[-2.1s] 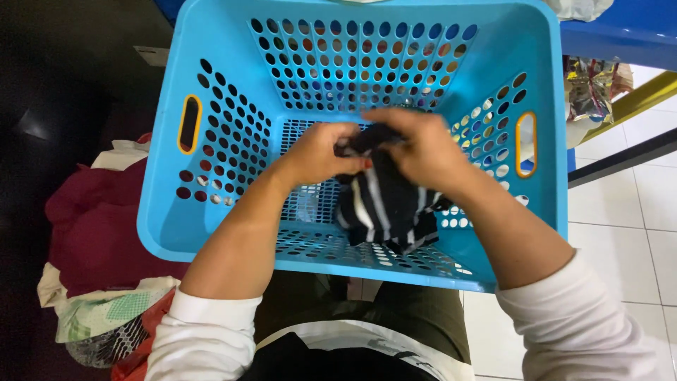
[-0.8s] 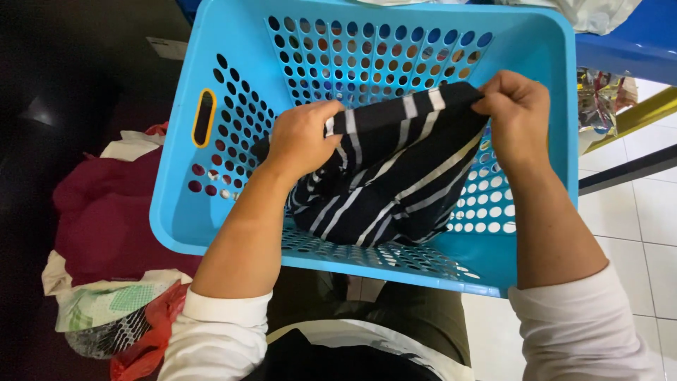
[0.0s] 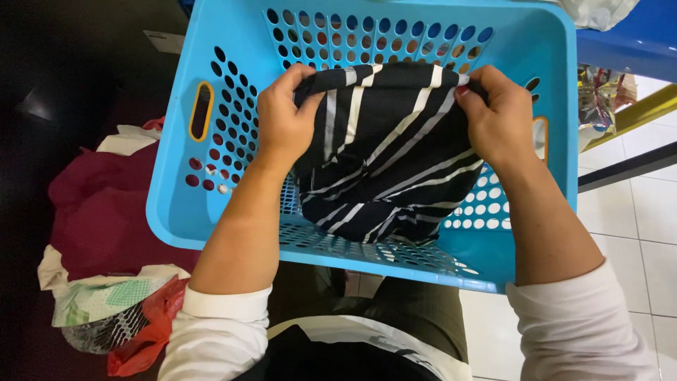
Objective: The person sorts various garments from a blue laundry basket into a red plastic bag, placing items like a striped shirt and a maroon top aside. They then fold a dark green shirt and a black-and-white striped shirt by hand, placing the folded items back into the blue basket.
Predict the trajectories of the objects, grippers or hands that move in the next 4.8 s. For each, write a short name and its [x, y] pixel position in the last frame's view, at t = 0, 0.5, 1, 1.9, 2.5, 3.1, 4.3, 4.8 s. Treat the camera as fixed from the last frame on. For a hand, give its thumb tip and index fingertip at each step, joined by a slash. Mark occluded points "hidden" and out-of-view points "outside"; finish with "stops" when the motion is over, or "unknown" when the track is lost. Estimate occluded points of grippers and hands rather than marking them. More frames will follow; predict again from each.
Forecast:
black shirt with white and grey stripes: [386, 150] [380, 178] [387, 165] [419, 157] [392, 153] [394, 162] [444, 134] [389, 163]
left hand: [326, 94]/[326, 82] [381, 172]/[379, 110] [359, 129]/[372, 120] [370, 165]/[371, 123] [335, 97]/[344, 90] [365, 139]/[369, 122] [351, 118]/[355, 122] [357, 106]/[362, 110]
right hand: [463, 91]/[461, 93] [413, 141]/[403, 94] [444, 95]/[471, 48] [488, 78]/[486, 69] [474, 94]/[482, 63] [467, 103]/[451, 100] [620, 30]/[642, 10] [423, 135]/[447, 39]

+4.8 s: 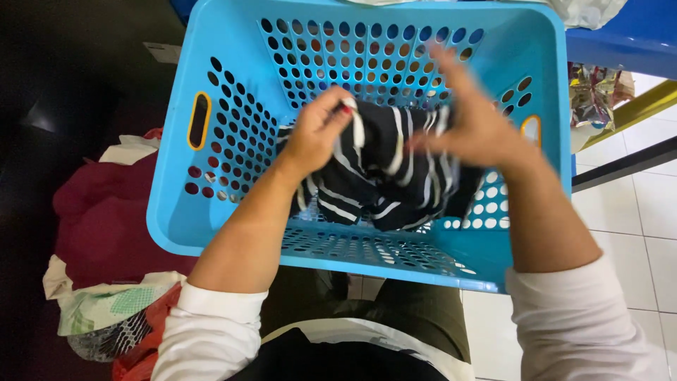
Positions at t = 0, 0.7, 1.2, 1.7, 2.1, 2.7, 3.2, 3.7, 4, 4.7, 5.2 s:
black shirt with white and grey stripes: [383, 167] [403, 158] [385, 180] [371, 180] [376, 179] [374, 163] [379, 183] [386, 157] [379, 191] [401, 159] [403, 172]
left hand: [349, 112]/[355, 116] [352, 130]/[362, 114] [342, 171]/[354, 139] [329, 113]/[350, 110] [338, 142]/[352, 104] [321, 89]/[330, 75] [374, 150]/[370, 105] [348, 113]/[355, 118] [373, 140]/[378, 138] [361, 142]/[349, 124] [362, 151]/[361, 130]
right hand: [415, 139]/[434, 45] [472, 106]/[462, 67] [423, 138]/[423, 121] [398, 147]/[395, 109] [396, 132]/[388, 118] [421, 118]/[425, 70] [416, 129]/[396, 118] [440, 87]/[450, 69] [372, 173]/[356, 98] [483, 62]/[490, 74] [399, 138]/[402, 124]

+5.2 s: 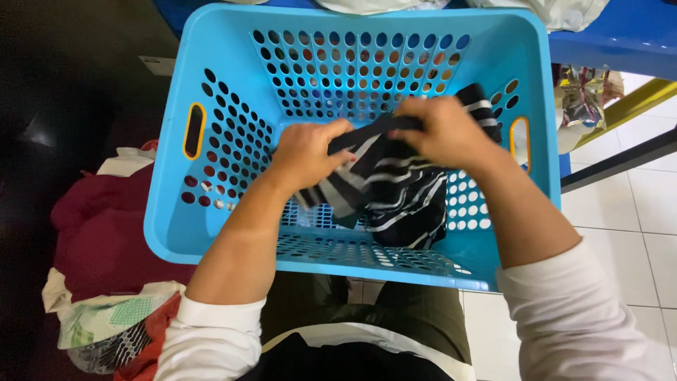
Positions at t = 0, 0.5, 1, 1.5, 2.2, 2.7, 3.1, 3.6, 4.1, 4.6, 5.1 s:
black shirt with white and grey stripes: [397, 175] [390, 186] [393, 165] [389, 168] [408, 170] [388, 154] [384, 195] [373, 179] [403, 157] [383, 200] [417, 132]
left hand: [356, 155]/[354, 135] [358, 154]/[359, 100] [346, 149]/[349, 122] [329, 112]/[346, 112] [355, 173]/[362, 135] [342, 129]/[342, 127] [367, 179]/[359, 125] [336, 122]/[345, 122] [334, 138]/[342, 119] [368, 141]/[331, 97] [365, 162]/[349, 154]
right hand: [392, 142]/[394, 128] [372, 173]/[357, 95] [441, 115]/[420, 88] [407, 103]/[415, 60] [423, 99]/[434, 101] [459, 80]/[473, 64] [393, 134]/[370, 103] [477, 126]/[422, 122] [443, 86]/[443, 90] [376, 168]/[370, 135] [469, 65]/[469, 60]

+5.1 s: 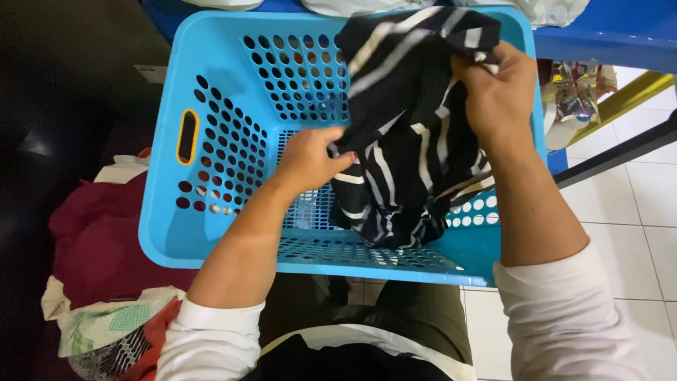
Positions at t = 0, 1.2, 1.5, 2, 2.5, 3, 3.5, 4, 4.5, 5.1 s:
black shirt with white and grey stripes: [407, 132] [340, 150] [357, 133] [379, 177] [333, 150] [352, 132] [386, 156] [362, 147] [346, 153] [387, 134]
left hand: [357, 163]/[341, 156] [282, 107]/[288, 84] [295, 103]/[296, 89] [364, 167]/[364, 147] [281, 100]/[308, 92] [309, 123]/[311, 121] [365, 154]/[368, 151] [335, 142]/[331, 113] [353, 133]/[349, 112] [261, 81]/[300, 92]
right hand: [454, 66]/[454, 61] [383, 122]/[388, 112] [452, 52]/[455, 40] [408, 95]/[416, 95] [384, 149]/[433, 182] [461, 58]/[472, 69] [430, 73]/[410, 55] [430, 90]/[437, 95] [366, 147]/[372, 135] [472, 67]/[470, 66]

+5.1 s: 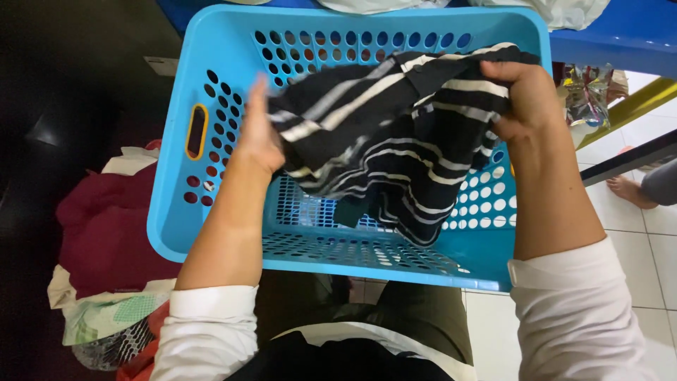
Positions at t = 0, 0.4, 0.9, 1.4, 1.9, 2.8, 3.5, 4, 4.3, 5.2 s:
black shirt with white and grey stripes: [394, 135] [408, 160] [379, 155] [364, 199] [367, 144] [358, 181] [381, 150] [321, 152] [361, 137] [370, 130]
left hand: [269, 79]/[307, 90] [353, 153]/[326, 122] [330, 125]/[327, 114] [390, 162]/[385, 107] [327, 103]/[303, 72] [371, 178]/[367, 121] [351, 151]/[293, 56] [322, 125]/[299, 99] [326, 106]/[308, 88] [318, 108]/[297, 77]
right hand: [482, 70]/[480, 69] [425, 113]/[429, 100] [458, 103]/[463, 95] [380, 165]/[383, 154] [435, 110]/[444, 113] [381, 126]/[391, 115] [426, 105]/[420, 98] [356, 196]/[358, 163] [429, 86]/[445, 83] [453, 77]/[471, 85]

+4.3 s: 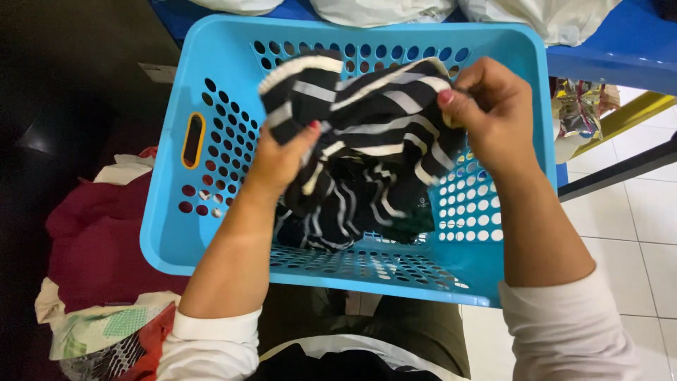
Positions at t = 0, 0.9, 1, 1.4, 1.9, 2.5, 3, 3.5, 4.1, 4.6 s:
black shirt with white and grey stripes: [360, 148] [369, 141] [366, 141] [365, 155] [360, 169] [407, 146] [366, 204] [394, 176] [373, 196] [363, 170]
left hand: [325, 117]/[306, 98] [316, 118]/[295, 87] [322, 121]/[310, 96] [313, 124]/[305, 101] [323, 131]/[320, 115] [340, 176]/[348, 164] [357, 162]/[359, 156] [336, 170]/[333, 163] [344, 174]/[338, 148] [336, 145]/[334, 131]
right hand: [428, 99]/[444, 96] [452, 90]/[470, 99] [458, 83]/[471, 90] [463, 96]/[458, 86] [419, 128]/[440, 67] [497, 83]/[501, 70] [381, 175]/[362, 100] [461, 87]/[461, 82] [387, 147]/[386, 143] [422, 111]/[428, 89]

